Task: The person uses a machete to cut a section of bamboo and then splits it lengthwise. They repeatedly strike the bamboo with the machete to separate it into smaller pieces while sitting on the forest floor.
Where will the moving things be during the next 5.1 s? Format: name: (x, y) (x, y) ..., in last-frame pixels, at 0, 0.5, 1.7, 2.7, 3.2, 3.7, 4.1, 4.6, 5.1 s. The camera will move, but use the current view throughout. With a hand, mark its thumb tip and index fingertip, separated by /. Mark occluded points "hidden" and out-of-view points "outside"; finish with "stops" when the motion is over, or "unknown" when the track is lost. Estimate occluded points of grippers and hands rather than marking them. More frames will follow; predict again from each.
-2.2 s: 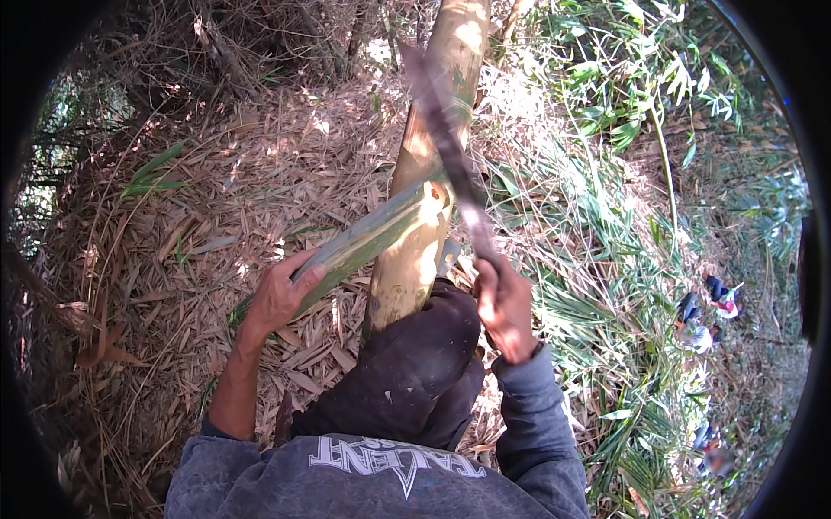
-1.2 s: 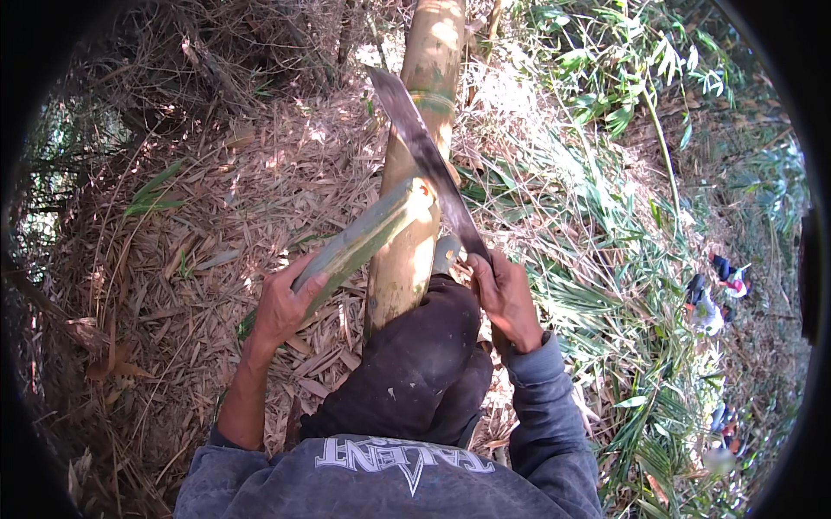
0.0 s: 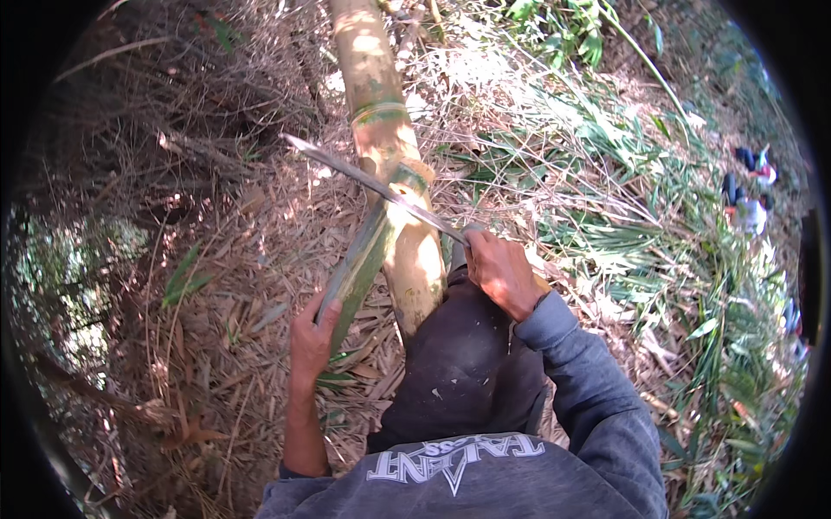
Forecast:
machete with wooden handle: (405, 205) (493, 123) (479, 143) (605, 374) (604, 375) (568, 355) (575, 359) (567, 362) (536, 376)
short green bamboo tube: (365, 253) (372, 247) (377, 263) (496, 330) (493, 391) (395, 502) (385, 333) (382, 295) (410, 418)
left hand: (337, 302)/(330, 290) (360, 308)/(339, 289) (363, 309)/(387, 311) (516, 409)/(509, 361) (324, 408)/(349, 262) outside/(115, 382) (385, 320)/(280, 150) (309, 273)/(258, 137) (150, 355)/(202, 258)
right hand: (469, 249)/(474, 245) (492, 190)/(492, 196) (485, 206)/(491, 224) (553, 426)/(550, 374) (575, 413)/(557, 380) (535, 398)/(526, 362) (544, 398)/(537, 365) (535, 402)/(528, 375) (506, 430)/(495, 387)

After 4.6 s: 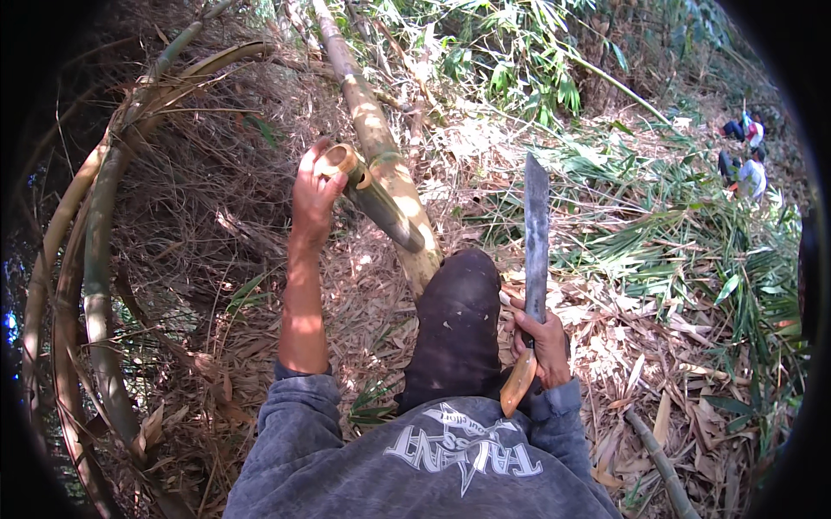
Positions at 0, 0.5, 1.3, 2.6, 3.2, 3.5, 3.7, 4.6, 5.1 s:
machete with wooden handle: (536, 275) (504, 276) (511, 281) (503, 291) (516, 290) (515, 292) (513, 293) (518, 292) (574, 252)
short green bamboo tube: (378, 204) (387, 245) (414, 240) (421, 243) (419, 251) (416, 252) (413, 254) (418, 253) (456, 247)
left hand: (342, 168)/(324, 140) (281, 171)/(315, 136) (366, 186)/(379, 160) (364, 193)/(389, 160) (355, 203)/(379, 179) (353, 207)/(378, 181) (351, 210)/(376, 183) (353, 213)/(377, 181) (377, 235)/(395, 213)
right hand: (519, 312)/(513, 301) (491, 325)/(483, 306) (480, 333)/(482, 308) (484, 335)/(477, 318) (510, 313)/(494, 333) (507, 318)/(493, 335) (503, 320)/(491, 337) (506, 321)/(492, 323) (559, 269)/(546, 276)

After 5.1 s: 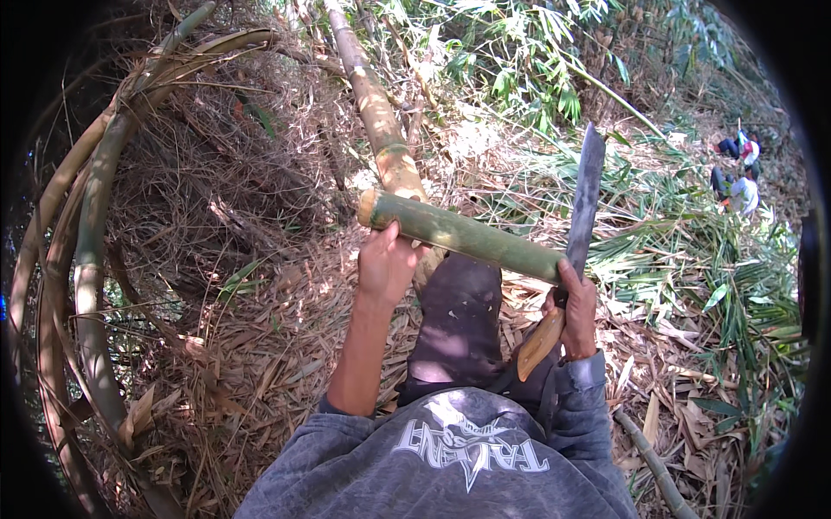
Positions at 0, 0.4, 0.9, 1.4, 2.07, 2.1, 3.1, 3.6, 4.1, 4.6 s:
machete with wooden handle: (578, 247) (580, 244) (583, 254) (579, 257) (575, 264) (574, 263) (620, 109) (506, 90) (504, 96) (505, 96)
short green bamboo tube: (467, 236) (469, 239) (474, 242) (471, 244) (469, 248) (469, 248) (505, 195) (459, 189) stops
left hand: (390, 220)/(407, 200) (395, 227)/(414, 207) (402, 226)/(422, 207) (401, 229)/(417, 208) (400, 230)/(420, 211) (400, 231)/(420, 211) (398, 228)/(435, 229) (429, 246)/(464, 253) (421, 248)/(461, 255) (421, 248)/(461, 254)
right hand: (565, 261)/(551, 269) (570, 254)/(559, 270) (575, 262)/(563, 277) (571, 268)/(555, 274) (568, 274)/(553, 289) (568, 274)/(554, 289) (589, 131)/(589, 136) (476, 128)/(479, 110) (472, 137)/(475, 118) (477, 139)/(475, 128)

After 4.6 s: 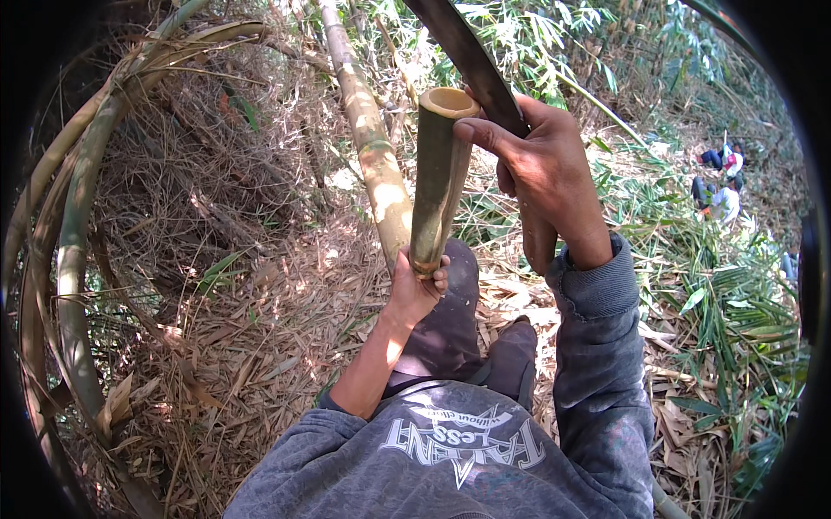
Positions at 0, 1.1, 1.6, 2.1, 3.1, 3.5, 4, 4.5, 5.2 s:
machete with wooden handle: (491, 91) (520, 177) (522, 188) (518, 188) (445, 206) (424, 150) (421, 194) (407, 193) (413, 179)
short green bamboo tube: (438, 186) (468, 154) (485, 163) (473, 172) (418, 223) (377, 208) (369, 207) (374, 213) (378, 200)
left hand: (400, 241)/(439, 248) (423, 253)/(451, 238) (446, 261)/(466, 243) (475, 275)/(475, 245) (391, 157)/(358, 144) (317, 216)/(324, 218) (326, 240)/(333, 245) (351, 246)/(341, 254) (368, 243)/(351, 231)
right hand: (463, 129)/(461, 120) (492, 205)/(494, 186) (489, 211)/(491, 201) (489, 216)/(492, 213) (448, 260)/(454, 248) (448, 189)/(449, 189) (449, 224)/(453, 228) (440, 220)/(444, 217) (442, 207)/(448, 213)

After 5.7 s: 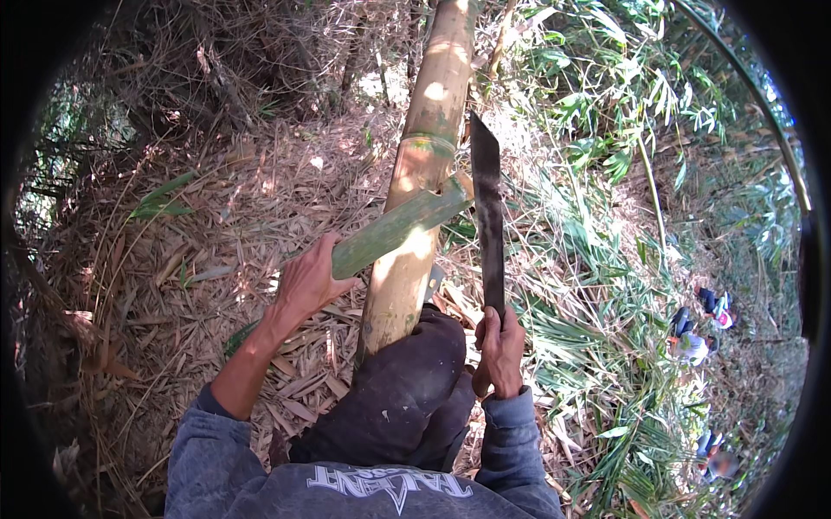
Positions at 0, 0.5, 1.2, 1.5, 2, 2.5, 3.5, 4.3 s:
machete with wooden handle: (492, 244) (478, 247) (478, 244) (478, 245) (473, 243) (470, 213) (451, 233) (437, 226)
left hand: (353, 282)/(335, 238) (353, 281)/(336, 237) (354, 282)/(337, 237) (356, 288)/(341, 238) (351, 285)/(335, 244) (352, 275)/(337, 244) (362, 267)/(348, 235) (360, 272)/(344, 240)
right hand: (489, 306)/(484, 315) (481, 313)/(477, 322) (479, 312)/(476, 321) (479, 312)/(476, 321) (478, 312)/(474, 324) (473, 290)/(467, 300) (466, 283)/(466, 293) (464, 290)/(468, 272)

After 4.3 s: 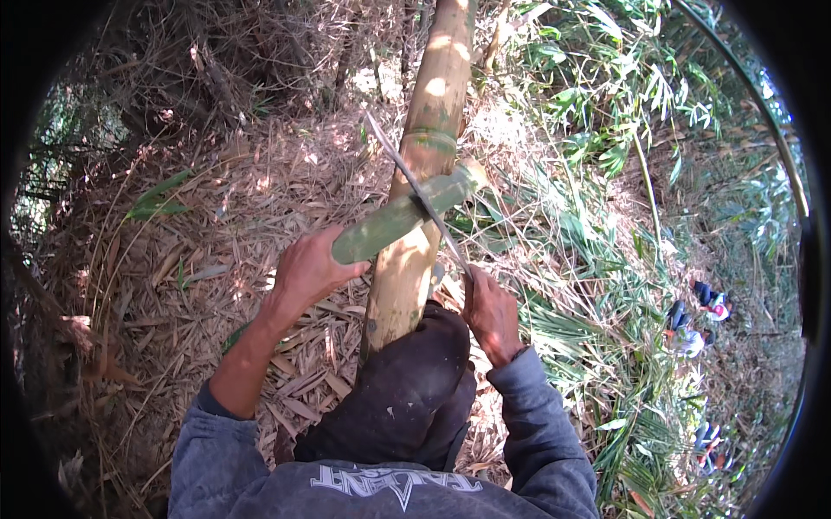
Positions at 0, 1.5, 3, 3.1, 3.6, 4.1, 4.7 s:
machete with wooden handle: (439, 223) (452, 214) (498, 197) (486, 203) (442, 230) (440, 199) (441, 227)
right hand: (467, 286)/(470, 268) (468, 284)/(467, 291) (487, 278)/(481, 287) (475, 279)/(474, 287) (465, 283)/(470, 280) (462, 288)/(471, 277) (460, 285)/(468, 287)

